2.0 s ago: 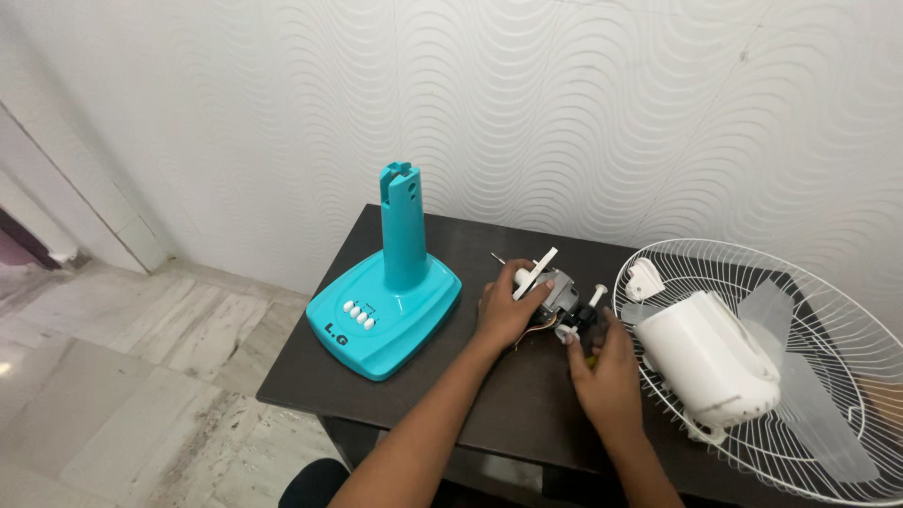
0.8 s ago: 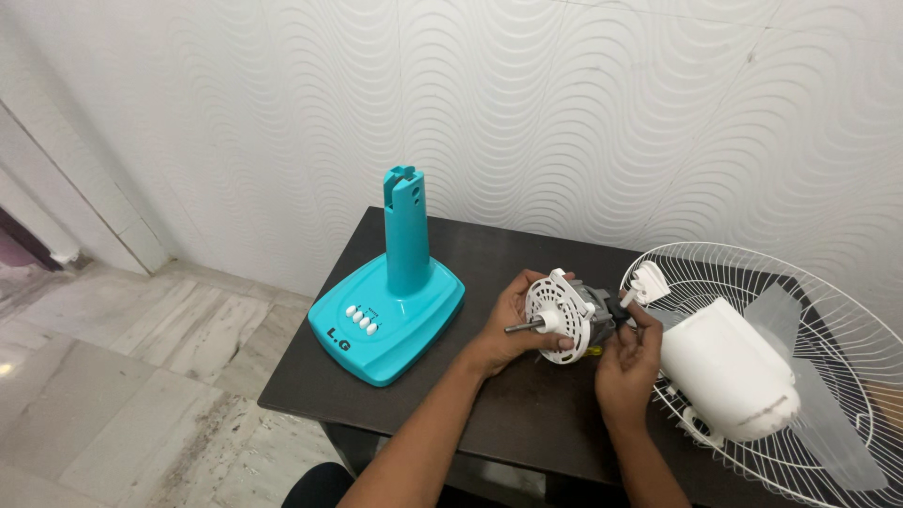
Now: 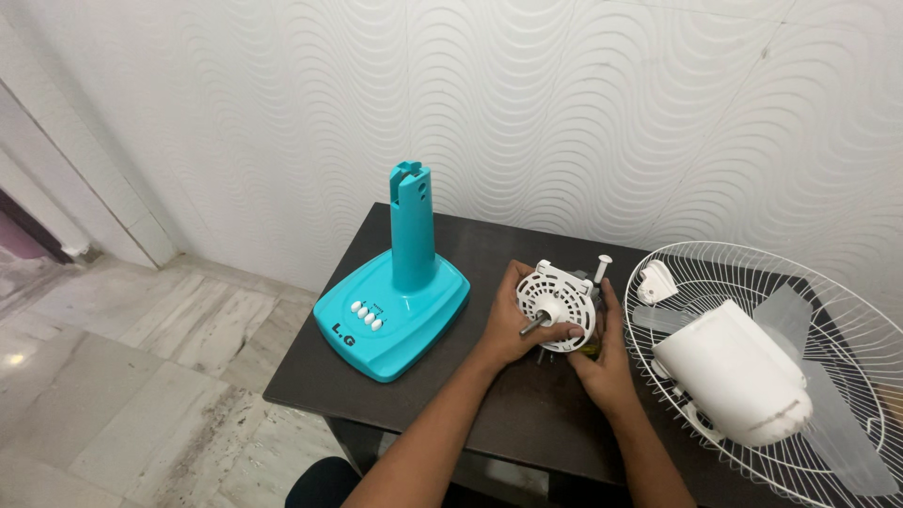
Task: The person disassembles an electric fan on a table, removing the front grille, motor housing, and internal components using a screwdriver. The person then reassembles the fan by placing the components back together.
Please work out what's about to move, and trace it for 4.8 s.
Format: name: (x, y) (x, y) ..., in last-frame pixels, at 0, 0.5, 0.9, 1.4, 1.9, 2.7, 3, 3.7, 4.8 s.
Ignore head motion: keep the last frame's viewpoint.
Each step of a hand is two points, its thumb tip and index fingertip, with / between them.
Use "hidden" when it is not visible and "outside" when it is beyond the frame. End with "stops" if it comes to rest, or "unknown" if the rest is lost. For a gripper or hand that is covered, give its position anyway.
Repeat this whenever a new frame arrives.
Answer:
fan motor with white perforated plate: (560, 308) (553, 296) (569, 303) (574, 311) (554, 276) (523, 263) (520, 269) (538, 276) (542, 285)
yellow-handled screwdriver: (593, 349) (593, 349) (591, 349) (589, 348) (587, 348) (577, 361) (583, 355) (605, 324) (590, 321)
left hand: (578, 331)/(541, 284) (576, 320)/(532, 268) (563, 326)/(537, 256) (564, 346)/(578, 253) (558, 311)/(548, 236) (530, 284)/(528, 254) (522, 290)/(528, 263) (536, 309)/(528, 239) (541, 312)/(534, 253)
right hand: (567, 350)/(606, 280) (538, 356)/(587, 289) (550, 344)/(591, 288) (561, 348)/(602, 287) (568, 344)/(588, 308) (563, 361)/(557, 346) (572, 354)/(569, 342) (599, 339)/(603, 326) (587, 327)/(593, 313)

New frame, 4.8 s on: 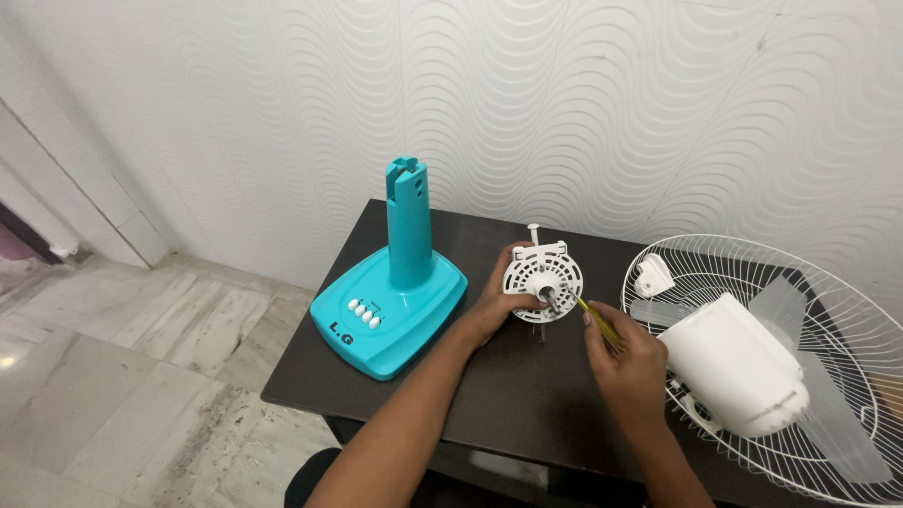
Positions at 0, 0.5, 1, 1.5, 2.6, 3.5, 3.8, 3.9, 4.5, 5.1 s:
yellow-handled screwdriver: (594, 319) (591, 317) (597, 315) (595, 318) (593, 313) (580, 303) (581, 307) (580, 304) (578, 301) (588, 305)
right hand: (588, 323)/(593, 309) (584, 321)/(591, 306) (588, 321)/(597, 306) (585, 318)/(593, 305) (584, 314)/(590, 303) (579, 307)/(596, 316) (580, 323)/(594, 310) (581, 325)/(592, 310) (578, 308)/(597, 317) (580, 311)/(596, 303)

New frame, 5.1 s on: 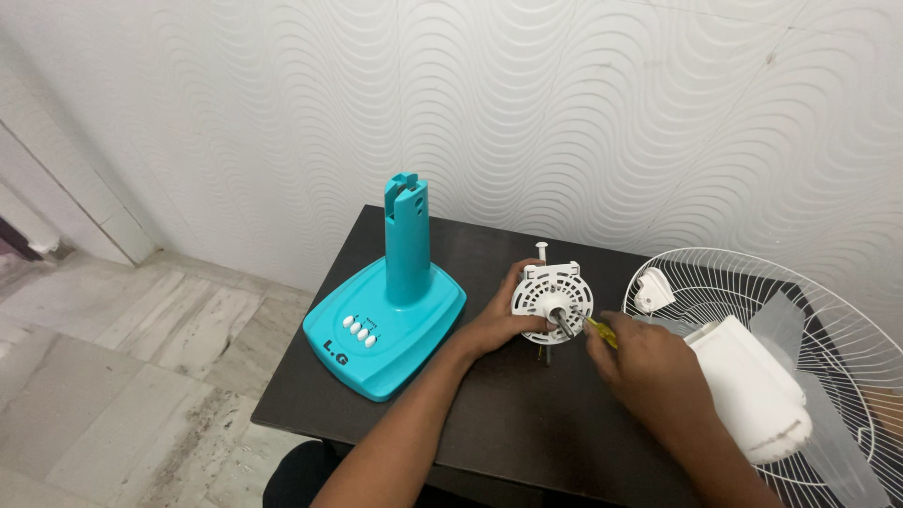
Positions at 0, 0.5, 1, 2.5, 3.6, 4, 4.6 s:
right hand: (587, 334)/(603, 325) (606, 340)/(599, 322) (594, 335)/(612, 337) (592, 332)/(610, 342) (608, 351)/(592, 323) (599, 338)/(610, 331) (622, 354)/(610, 319)

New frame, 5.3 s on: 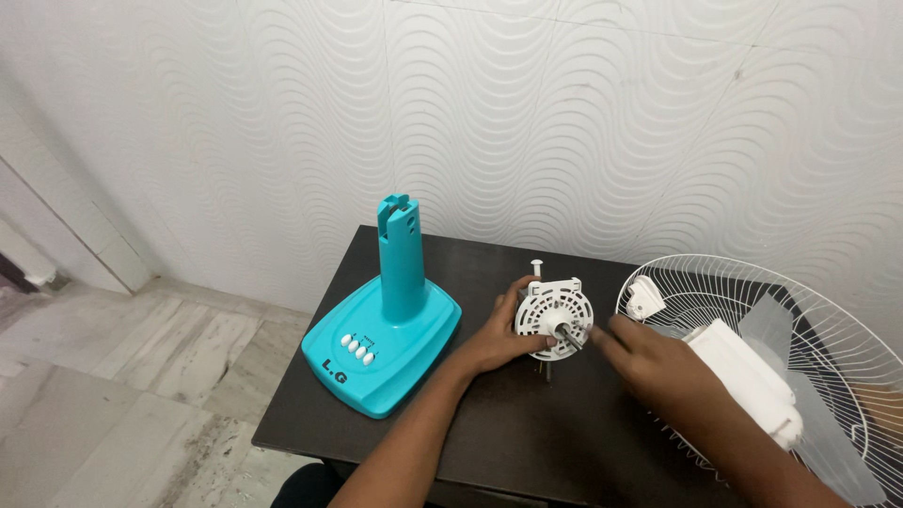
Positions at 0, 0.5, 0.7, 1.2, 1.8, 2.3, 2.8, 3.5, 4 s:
fan motor with white perforated plate: (553, 319) (560, 324) (560, 323) (559, 346) (559, 343) stops
yellow-handled screwdriver: (587, 330) (602, 341) (599, 346) (593, 369) (618, 381) (603, 378) (599, 378) (591, 362) (586, 356)
left hand: (552, 345)/(534, 276) (556, 347)/(538, 281) (555, 348)/(539, 282) (552, 364)/(545, 302) (555, 355)/(553, 304) (569, 346)/(569, 304) (567, 344)/(566, 312) (571, 341)/(571, 311) (569, 337)/(569, 308)
right hand: (614, 365)/(595, 328) (620, 363)/(605, 337) (620, 372)/(598, 343) (595, 371)/(610, 369) (611, 390)/(620, 384) (599, 380)/(601, 373) (595, 385)/(600, 369) (595, 369)/(599, 379) (601, 384)/(598, 357)

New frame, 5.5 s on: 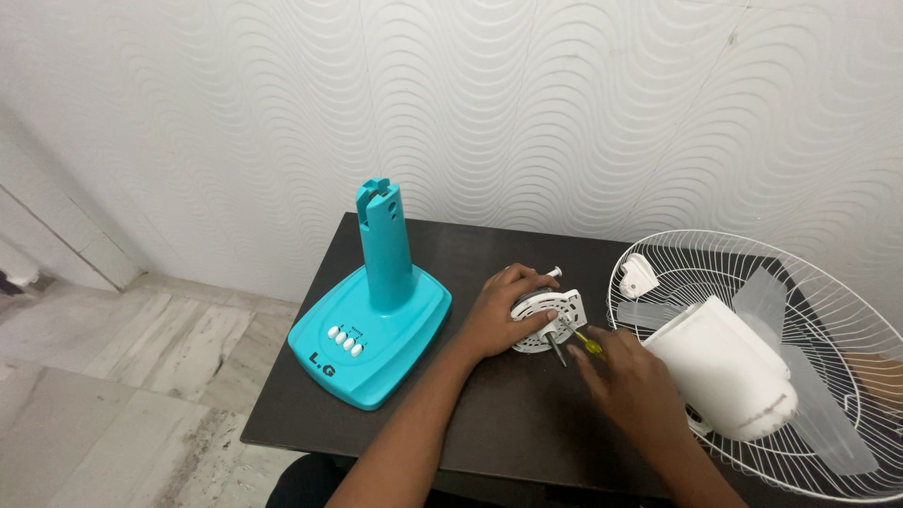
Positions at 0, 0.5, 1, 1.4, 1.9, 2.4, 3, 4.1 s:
right hand: (581, 353)/(590, 338) (583, 348)/(589, 338) (585, 354)/(588, 338) (587, 355)/(588, 338) (585, 352)/(590, 337) (589, 352)/(589, 336) (587, 356)/(586, 336) (563, 331)/(568, 317)

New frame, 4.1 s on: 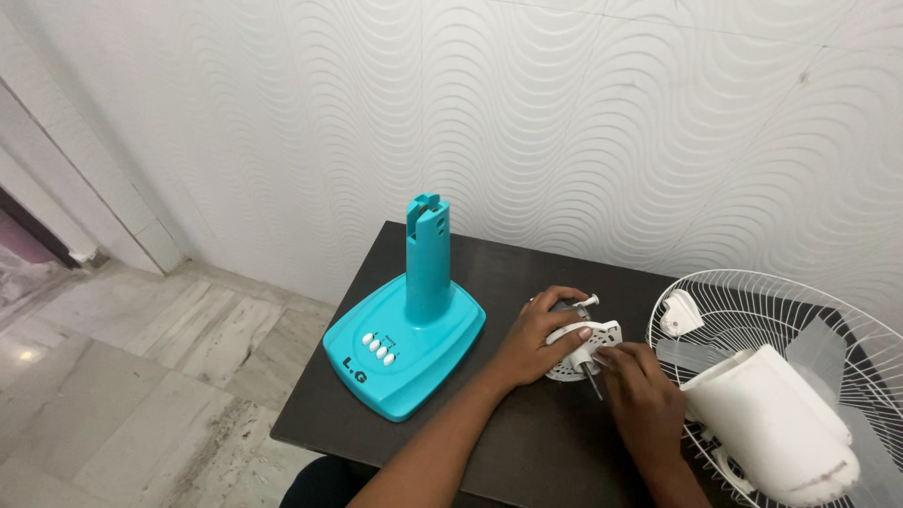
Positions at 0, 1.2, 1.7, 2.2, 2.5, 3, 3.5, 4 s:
yellow-handled screwdriver: hidden (650, 363) (616, 409) (610, 397) (613, 394) (609, 393) (595, 383) (602, 391)
left hand: (585, 337)/(590, 324) (578, 328)/(577, 308) (585, 355)/(585, 306) (572, 324)/(567, 294) (572, 325)/(568, 294) (571, 323)/(567, 293) (579, 333)/(571, 296) (578, 333)/(571, 297)
right hand: (599, 366)/(605, 352) (608, 373)/(642, 334) (616, 425)/(619, 398) (606, 399)/(606, 382) (606, 395)/(606, 378) (602, 391)/(605, 374) (596, 392)/(604, 378) (596, 399)/(606, 385)

